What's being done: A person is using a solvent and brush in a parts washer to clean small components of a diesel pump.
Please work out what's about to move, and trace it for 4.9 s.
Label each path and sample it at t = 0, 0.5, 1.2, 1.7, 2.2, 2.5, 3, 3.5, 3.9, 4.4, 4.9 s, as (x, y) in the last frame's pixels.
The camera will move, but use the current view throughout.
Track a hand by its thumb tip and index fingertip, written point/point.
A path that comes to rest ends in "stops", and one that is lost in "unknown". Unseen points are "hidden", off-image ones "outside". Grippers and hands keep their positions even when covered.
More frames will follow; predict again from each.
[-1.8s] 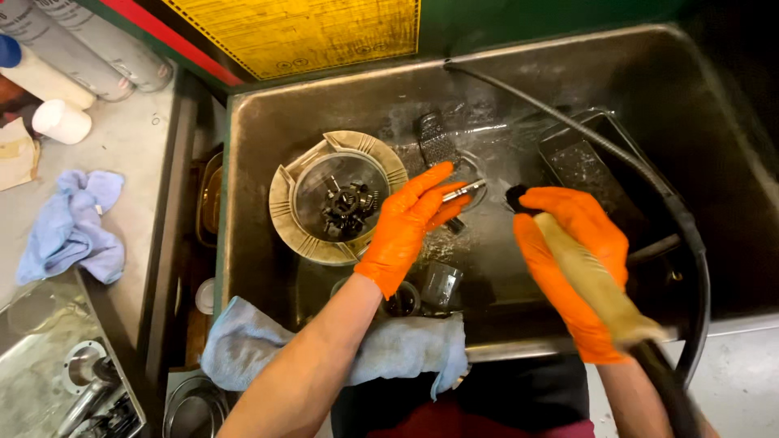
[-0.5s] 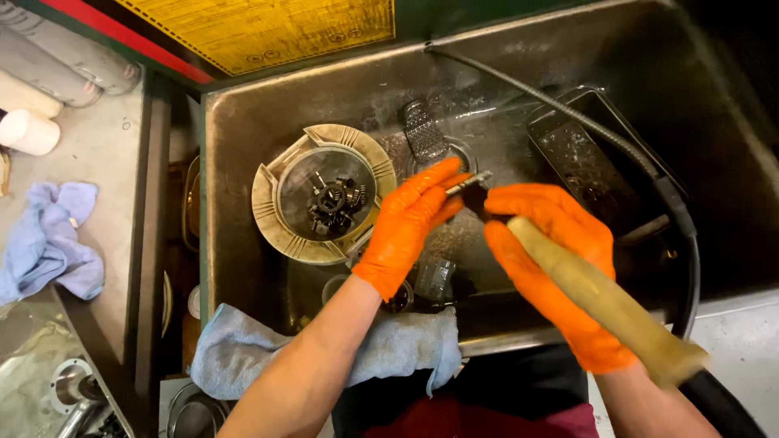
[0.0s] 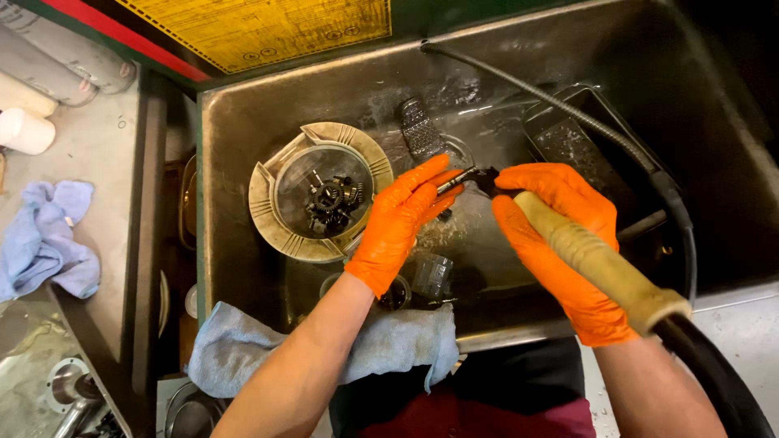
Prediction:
beige-handled parts washer brush: (575, 247) (546, 270) (573, 262) (570, 280) (599, 262) (572, 262) (568, 268) (542, 277) (552, 268) (566, 301) (590, 288)
small steel pin with flanged head: (454, 183) (460, 182) (463, 190) (458, 197) (465, 189) (455, 191) (438, 203) (423, 213) (442, 211) (451, 211) (449, 205)
left hand: (433, 184)/(446, 161) (440, 191)/(451, 165) (441, 212)/(459, 157) (446, 212)/(456, 154) (439, 189)/(454, 162) (435, 183)/(451, 168) (440, 187)/(455, 162) (420, 174)/(444, 179) (440, 194)/(467, 197) (456, 220)/(467, 177) (452, 214)/(465, 196)
right hand: (504, 201)/(503, 186) (477, 217)/(473, 198) (489, 219)/(489, 198) (493, 225)/(494, 204) (506, 209)/(511, 188) (488, 217)/(491, 194) (486, 215)/(487, 195) (479, 234)/(480, 212) (487, 233)/(490, 210) (488, 246)/(486, 223) (503, 239)/(497, 214)

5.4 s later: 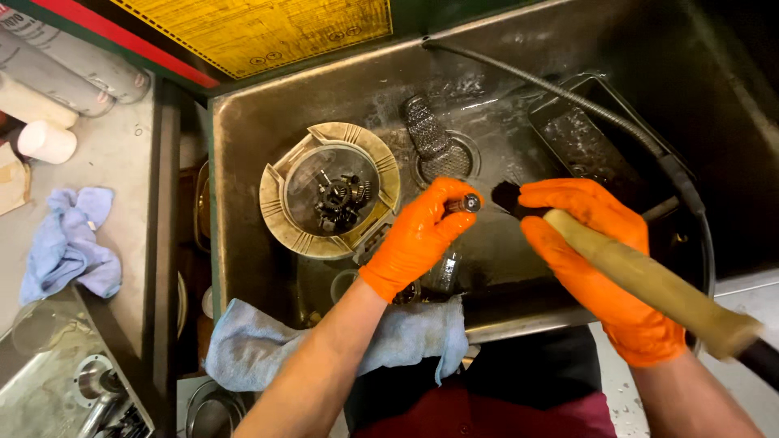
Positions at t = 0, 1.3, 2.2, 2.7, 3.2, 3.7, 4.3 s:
beige-handled parts washer brush: (621, 265) (611, 270) (613, 310) (594, 268) (641, 265) (622, 307) (598, 257)
left hand: (469, 216)/(475, 201) (458, 219)/(461, 205) (464, 220)/(463, 202) (459, 223)/(460, 204) (466, 224)/(464, 207) (466, 222)/(465, 204) (459, 228)/(461, 213)
right hand: (528, 220)/(525, 201) (523, 229)/(517, 213) (518, 235)/(515, 218) (520, 228)/(513, 210) (548, 218)/(538, 203) (518, 242)/(513, 217) (516, 222)/(512, 208)

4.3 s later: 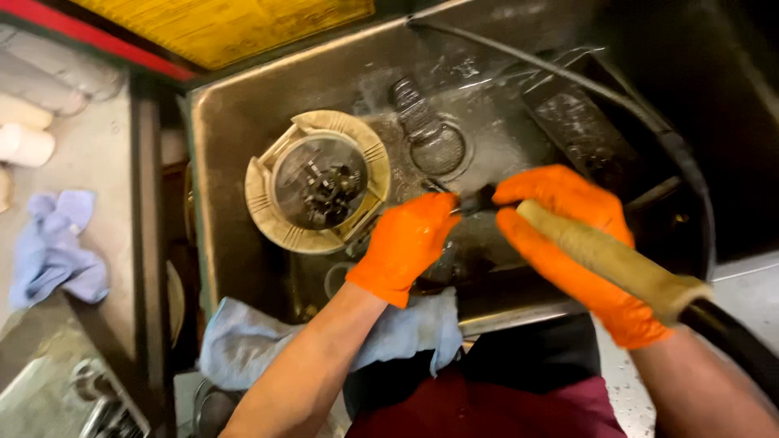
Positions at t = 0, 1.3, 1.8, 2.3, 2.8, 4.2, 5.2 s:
beige-handled parts washer brush: (590, 247) (539, 304) (532, 299) (544, 320) (555, 320) (531, 316) (571, 290)
small steel pin with flanged head: (458, 207) (454, 205) (456, 198) (459, 198) (448, 194) (425, 199) (429, 194)
left hand: (451, 218)/(453, 203) (459, 214)/(459, 196) (457, 209)/(457, 198) (453, 210)/(455, 212) (438, 195)/(456, 219) (418, 172)/(452, 177) (411, 160)/(459, 163)
right hand: (504, 212)/(499, 198) (483, 244)/(479, 221) (504, 257)/(488, 243) (490, 259)/(485, 236) (485, 264)/(485, 240) (445, 264)/(443, 236) (471, 238)/(468, 213)

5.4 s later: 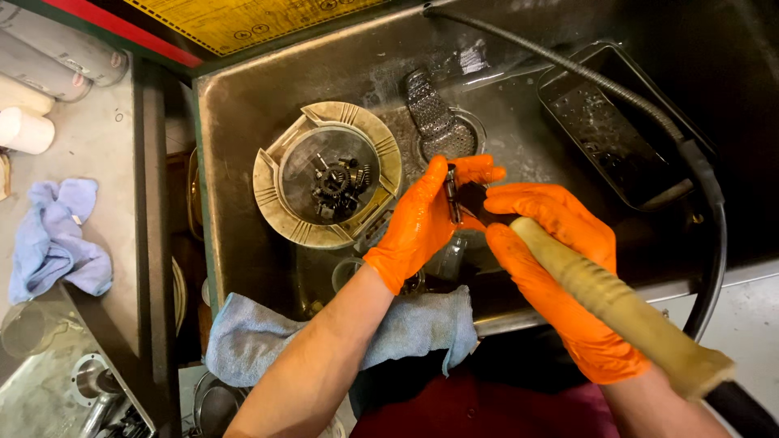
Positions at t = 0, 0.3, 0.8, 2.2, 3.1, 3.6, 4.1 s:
beige-handled parts washer brush: (589, 286) (584, 296) (590, 298) (580, 300) (578, 305) (621, 313) (589, 317)
left hand: (442, 159)/(491, 163) (447, 160)/(492, 156) (445, 159)/(490, 153) (450, 165)/(491, 154) (460, 176)/(495, 152) (434, 159)/(467, 179) (461, 190)/(461, 150)
right hand: (495, 226)/(493, 204) (494, 229)/(490, 207) (497, 233)/(494, 211) (491, 238)/(490, 217) (492, 238)/(492, 219) (521, 244)/(527, 222) (509, 263)/(517, 229)

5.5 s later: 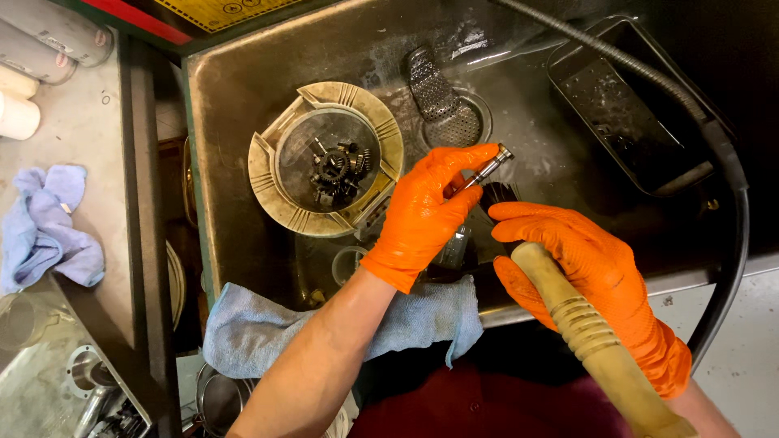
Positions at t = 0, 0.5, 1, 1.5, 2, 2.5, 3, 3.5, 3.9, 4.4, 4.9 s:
small steel pin with flanged head: (483, 172) (482, 168) (482, 170) (482, 171) (485, 176) (490, 178) (497, 181) (502, 180) (506, 182) (503, 194) (504, 208)
left hand: (473, 193)/(495, 150) (473, 188)/(488, 146) (472, 189)/(489, 146) (472, 189)/(491, 149) (474, 191)/(497, 154) (476, 193)/(501, 155) (478, 195)/(504, 157) (481, 192)/(508, 163) (485, 193)/(511, 168) (483, 208)/(519, 174) (496, 198)/(510, 185)
right hand: (495, 263)/(502, 233) (496, 265)/(503, 235) (494, 263)/(502, 234) (494, 261)/(501, 234) (494, 262)/(502, 231) (498, 261)/(504, 234) (494, 263)/(497, 235) (500, 260)/(496, 237) (503, 263)/(502, 230) (512, 264)/(507, 235) (516, 262)/(510, 235)

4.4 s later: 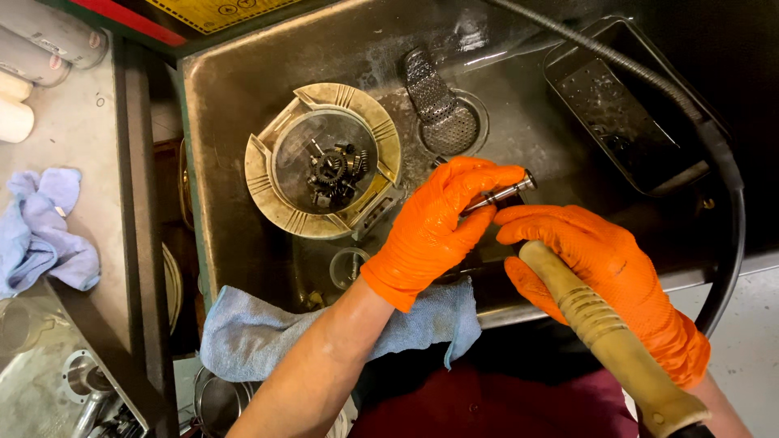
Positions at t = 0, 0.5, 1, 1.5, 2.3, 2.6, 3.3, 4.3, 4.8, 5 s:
beige-handled parts washer brush: (589, 314) (590, 315) (573, 312) (600, 311) (587, 305) (615, 304) (632, 296) (674, 314) (668, 270) (643, 302)
small steel pin with flanged head: (500, 195) (502, 209) (484, 207) (502, 195) (415, 127) (415, 127) hidden (502, 176) (479, 190) hidden
left hand: (480, 209)/(516, 175) (493, 199)/(508, 186) (467, 182)/(495, 170) (471, 182)/(500, 170) (453, 193)/(484, 180) (409, 167)/(432, 151) (407, 148)/(400, 127) (478, 202)/(493, 195) (465, 212)/(470, 206) (470, 212)/(475, 192)
right hand: (510, 265)/(505, 236) (514, 263)/(508, 236) (496, 263)/(493, 238) (501, 264)/(502, 239) (503, 260)/(503, 237) (530, 254)/(532, 230) (566, 248)/(572, 220) (560, 250)/(564, 205) (554, 213)/(558, 169) (528, 243)/(525, 201)

